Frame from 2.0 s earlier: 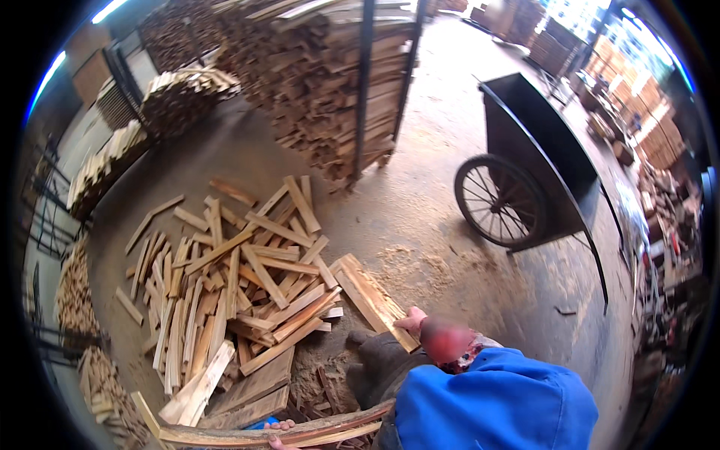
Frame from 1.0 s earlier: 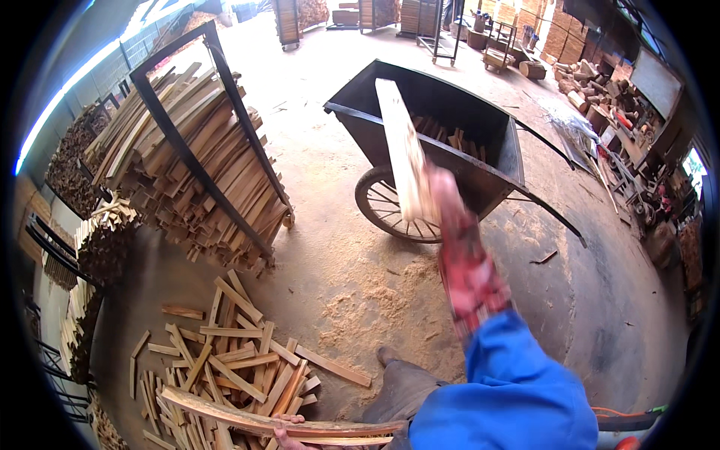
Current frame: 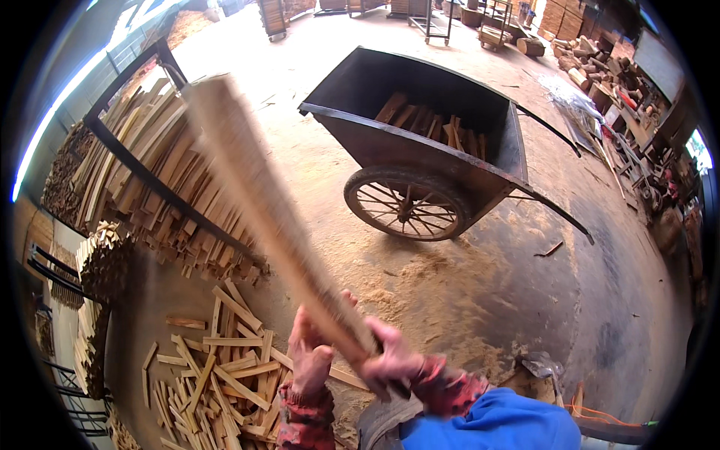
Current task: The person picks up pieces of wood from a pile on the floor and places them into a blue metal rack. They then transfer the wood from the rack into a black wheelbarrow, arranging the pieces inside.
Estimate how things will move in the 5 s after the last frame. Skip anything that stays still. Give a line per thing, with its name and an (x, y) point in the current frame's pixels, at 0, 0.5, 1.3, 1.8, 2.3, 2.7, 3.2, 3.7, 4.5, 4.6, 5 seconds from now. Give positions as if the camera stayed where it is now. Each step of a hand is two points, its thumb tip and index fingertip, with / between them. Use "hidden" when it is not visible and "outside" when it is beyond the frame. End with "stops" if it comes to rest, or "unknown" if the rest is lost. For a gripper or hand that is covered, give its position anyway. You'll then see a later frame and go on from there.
long bark-edged wood slabs: (287, 242) (397, 108) hidden hidden hidden hidden hidden hidden hidden hidden hidden
left hand: (325, 349)/(312, 291) (319, 419)/(318, 414) outside outside outside outside outside outside outside outside outside
right hand: (357, 363)/(350, 324) (456, 164)/(462, 170) (315, 438)/(313, 430) outside outside outside outside outside outside outside outside

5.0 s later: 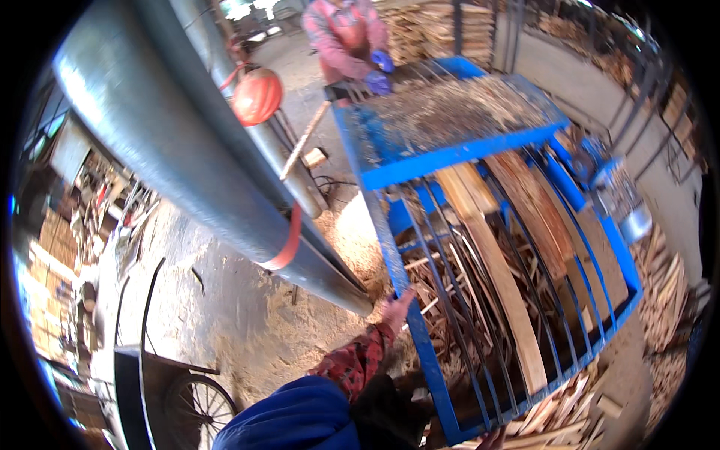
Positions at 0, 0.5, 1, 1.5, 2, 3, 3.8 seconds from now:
reddish bark slab: (529, 214) (529, 214) (529, 214) (529, 214) (529, 214) (532, 208) (483, 329)
left hand: (408, 289)/(410, 288) (418, 312)/(420, 313) (366, 342)/(372, 353) (356, 358)/(355, 364) (369, 373)/(369, 376) (397, 331)/(403, 335) (400, 378)/(423, 364)
right hand: (494, 410)/(506, 403) (462, 333)/(474, 323) (487, 379)/(497, 374) (492, 437)/(499, 436) (559, 343)/(564, 340) (569, 257)/(568, 262) (519, 433)/(510, 426)

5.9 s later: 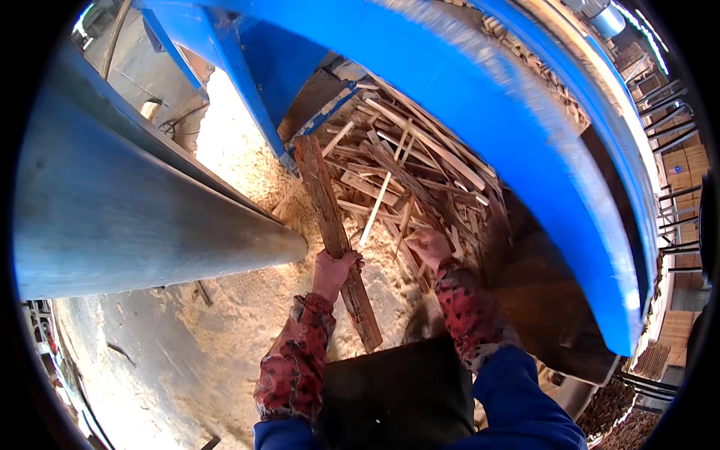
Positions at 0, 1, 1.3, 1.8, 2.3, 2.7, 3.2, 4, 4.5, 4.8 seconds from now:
brown bark strip: (399, 174) (371, 147) (362, 153) (325, 230) hidden hidden hidden hidden hidden hidden
handful of thin wood sticks: hidden hidden hidden (399, 199) (399, 199) (406, 166) (419, 165) (429, 220) (434, 214) (375, 173)
left hand: (355, 253)/(358, 256) (344, 253)/(346, 252) (339, 251)/(340, 250) (338, 245)/(348, 242) (353, 254)/(355, 255) (356, 257)/(357, 258) (358, 260)/(360, 263) (356, 260)/(359, 263) (359, 256)/(361, 257) (356, 252)/(354, 252)
right hand: (406, 244)/(415, 242) (384, 171)/(398, 161) (388, 180)/(396, 170) (349, 264)/(347, 239) (423, 200)/(434, 189) (405, 197)/(431, 183) (419, 194)/(428, 193) (445, 275)/(448, 266) (432, 259)/(437, 249) (378, 194)/(389, 186)

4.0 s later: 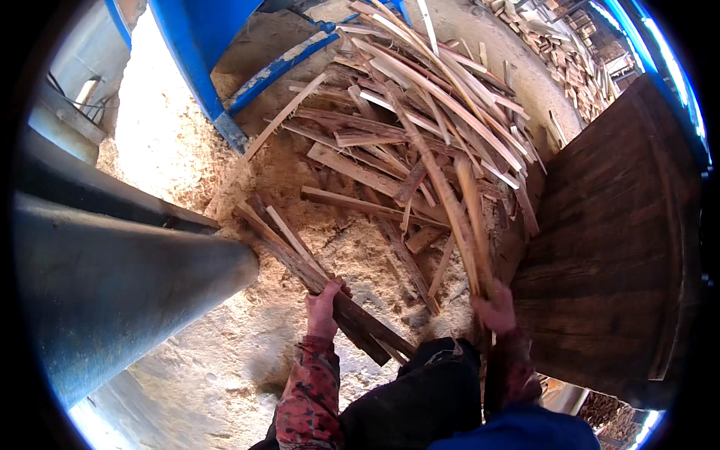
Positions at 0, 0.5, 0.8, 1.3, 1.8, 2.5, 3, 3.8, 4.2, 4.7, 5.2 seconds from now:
bundle of wood offcuts: (321, 286) (327, 278) (313, 271) (310, 278) (317, 284) (318, 277) (319, 273) (325, 203) (382, 183) (387, 194) (362, 235)
handful of thin wood sticks: (456, 214) (472, 204) (363, 142) (320, 188) (336, 234) hidden hidden hidden hidden hidden hidden
smooth pale slat: hidden hidden hidden hidden hidden hidden (425, 91) (407, 103) (395, 109) (372, 130) (337, 218)
left hand: (337, 279)/(340, 283) (342, 273)/(343, 274) (337, 270)/(333, 268) (332, 277)/(326, 272) (329, 277)/(327, 276) (315, 292)/(316, 285) (333, 270)/(325, 269) (338, 192)/(325, 187) (391, 159)/(373, 166) (387, 195)/(382, 196) (386, 283)/(367, 269)
right hand: (474, 295)/(476, 281) (463, 276)/(468, 260) (367, 176)/(383, 164) (345, 233)/(355, 198) (401, 189)/(401, 184) (199, 197)/(233, 188) (470, 127)/(490, 111) (452, 168)/(469, 148) (442, 176)/(458, 157) (436, 217)/(448, 197) (421, 314)/(437, 277)

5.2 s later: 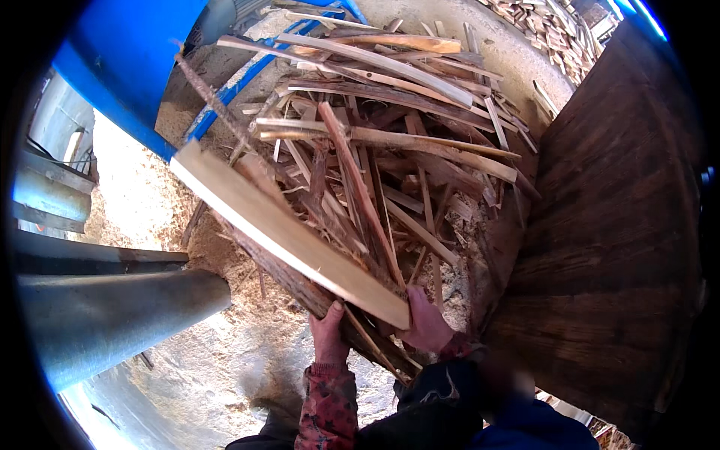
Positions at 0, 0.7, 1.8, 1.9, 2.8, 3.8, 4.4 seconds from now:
bundle of wood offcuts: (315, 253) (329, 260) (325, 262) (326, 262) (323, 262) (328, 249) (332, 252)
smooth pale slat: (290, 238) (319, 267) (301, 275) (296, 272) (290, 271) (291, 268) (288, 276)
narrow tan wood strip: hidden hidden (401, 216) (419, 225) (348, 206) (401, 170) (401, 170)
left hand: (338, 302)/(327, 286) (316, 281)/(315, 278) (301, 287)/(304, 280) (303, 287)/(305, 282) (299, 285)/(306, 281) (294, 269)/(302, 266) (289, 275)/(298, 270)
right hand: (391, 328)/(404, 287) (436, 175)/(450, 164) (403, 254)/(412, 236) (419, 260)/(432, 242) (371, 237)/(379, 211) (391, 209)/(405, 213) (374, 237)/(382, 243)

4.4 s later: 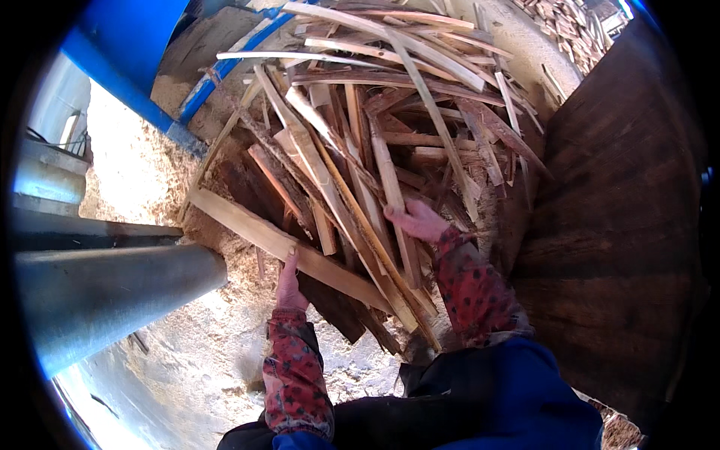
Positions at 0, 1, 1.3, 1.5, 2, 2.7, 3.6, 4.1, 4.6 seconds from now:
bundle of wood offcuts: (338, 225) (331, 229) (332, 238) (336, 252) (349, 321) outside outside hidden hidden
smooth pale slat: (290, 250) (289, 235) (290, 249) (290, 260) (284, 333) outside outside hidden hidden
left hand: (291, 248)/(300, 244) (304, 242)/(317, 240) (308, 253)/(322, 254) (309, 263)/(323, 265) (291, 342)/(323, 325) outside outside unknown
right hand: (383, 209)/(390, 218) (376, 211)/(375, 207) (381, 220)/(383, 218) (395, 231)/(391, 233) (414, 304)/(410, 288) outside/(453, 447) outside unknown

